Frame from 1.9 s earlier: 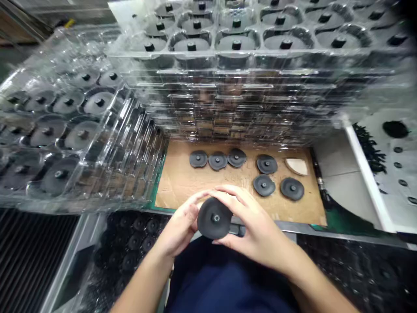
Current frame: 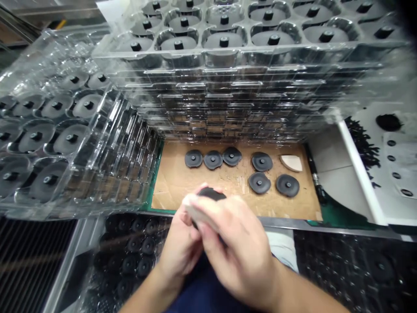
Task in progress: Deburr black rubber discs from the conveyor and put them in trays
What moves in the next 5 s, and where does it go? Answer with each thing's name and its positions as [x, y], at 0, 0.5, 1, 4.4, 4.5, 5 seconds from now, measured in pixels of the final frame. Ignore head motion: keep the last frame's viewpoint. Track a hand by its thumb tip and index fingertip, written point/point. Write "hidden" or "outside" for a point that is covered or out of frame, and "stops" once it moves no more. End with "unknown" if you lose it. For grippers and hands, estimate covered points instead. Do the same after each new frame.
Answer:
black rubber disc: [210, 200] [210, 214] hidden hidden hidden hidden
black rubber disc: hidden hidden hidden outside [359, 165] [206, 205]
cream triangular sponge: [199, 215] [235, 215] hidden [210, 193] stops
right hand: [221, 222]/[206, 199] [231, 220]/[216, 211] [210, 205]/[188, 204] outside [358, 182]/[374, 95] [206, 227]/[207, 182]

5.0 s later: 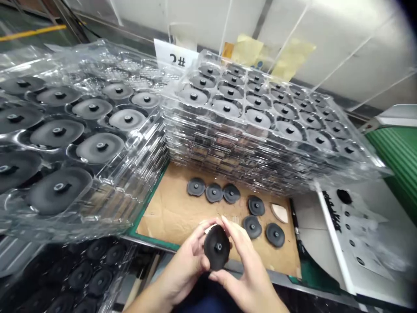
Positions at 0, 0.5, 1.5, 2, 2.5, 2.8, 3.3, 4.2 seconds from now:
black rubber disc: [217, 247] [176, 218] [228, 259] [269, 282] [250, 269] [226, 248] [206, 235] [240, 252]
cream triangular sponge: [209, 230] [204, 232] [231, 245] hidden hidden hidden [223, 234] [244, 231]
left hand: [208, 260]/[216, 219] [166, 223]/[175, 204] [241, 269]/[233, 230] [279, 292]/[267, 258] [263, 275]/[254, 246] [219, 252]/[219, 220] [195, 231]/[202, 215] [249, 258]/[242, 235]
right hand: [209, 272]/[223, 221] [207, 236]/[203, 228] [243, 264]/[229, 246] [280, 267]/[254, 258] [278, 267]/[250, 252] [233, 234]/[224, 228] [225, 238]/[220, 228] [257, 250]/[244, 240]

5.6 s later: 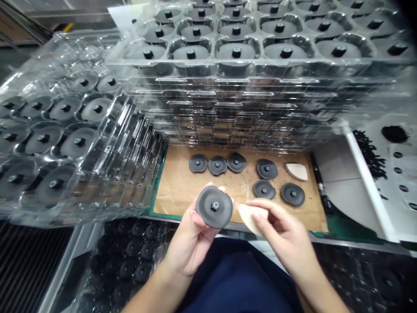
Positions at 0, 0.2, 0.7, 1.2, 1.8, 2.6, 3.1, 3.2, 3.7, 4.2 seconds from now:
black rubber disc: [214, 207] [211, 207] [217, 224] [249, 242] [244, 225] [239, 237] [229, 230] [225, 215] [232, 214] [218, 201]
cream triangular sponge: [252, 217] [246, 215] [211, 207] [252, 212] [253, 219] [246, 222] [241, 243] [239, 248] [231, 205] [266, 226]
left hand: [201, 210]/[212, 186] [199, 212]/[210, 189] [224, 224]/[227, 202] [244, 243]/[257, 220] [230, 227]/[245, 205] [240, 248]/[251, 212] [228, 233]/[235, 203] [224, 232]/[224, 192] [234, 232]/[226, 193] [210, 205]/[216, 186]
right hand: [252, 212]/[245, 205] [245, 213]/[238, 206] [227, 220]/[209, 208] [264, 212]/[242, 213] [254, 220]/[249, 209] [255, 222]/[228, 234] [251, 229]/[223, 226] [250, 239]/[234, 232] [260, 230]/[242, 215] [263, 221]/[255, 217]

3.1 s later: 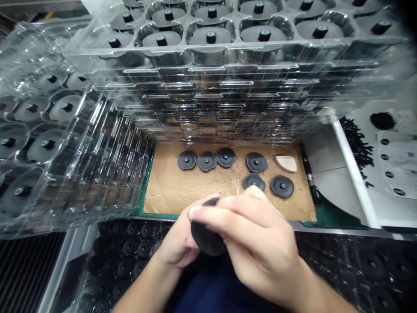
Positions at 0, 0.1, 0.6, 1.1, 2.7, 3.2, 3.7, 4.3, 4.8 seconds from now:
black rubber disc: [208, 230] [204, 214] [213, 213] [200, 200] [220, 240] [221, 240] [222, 239] [211, 207] [205, 213]
cream triangular sponge: [219, 243] [217, 248] [208, 205] [253, 222] hidden [236, 220] [239, 208] [242, 197] [209, 228]
left hand: [205, 234]/[218, 201] [200, 233]/[205, 190] [213, 232]/[209, 191] [189, 205]/[200, 184] [221, 240]/[232, 214] unknown
right hand: [225, 229]/[197, 227] [230, 238]/[213, 231] [238, 229]/[217, 215] [250, 216]/[242, 212] [243, 218]/[233, 212] [239, 236]/[210, 235] [237, 220]/[207, 223] [238, 204]/[227, 189] [219, 223]/[203, 214]

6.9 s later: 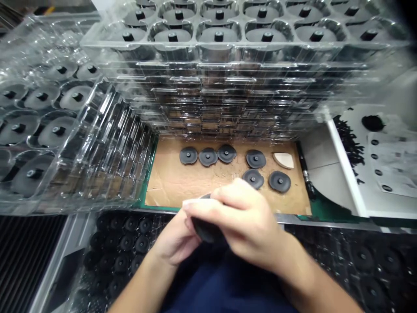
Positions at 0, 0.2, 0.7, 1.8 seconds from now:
black rubber disc: [208, 221] [213, 231] [211, 209] [216, 233]
cream triangular sponge: hidden hidden [264, 208] [206, 219]
left hand: [208, 216]/[219, 197] [205, 221]/[223, 206] [208, 222]/[214, 185] [224, 227]/[236, 221]
right hand: [226, 208]/[200, 210] [223, 209]/[198, 205] [269, 205]/[263, 189] [219, 213]/[198, 226]

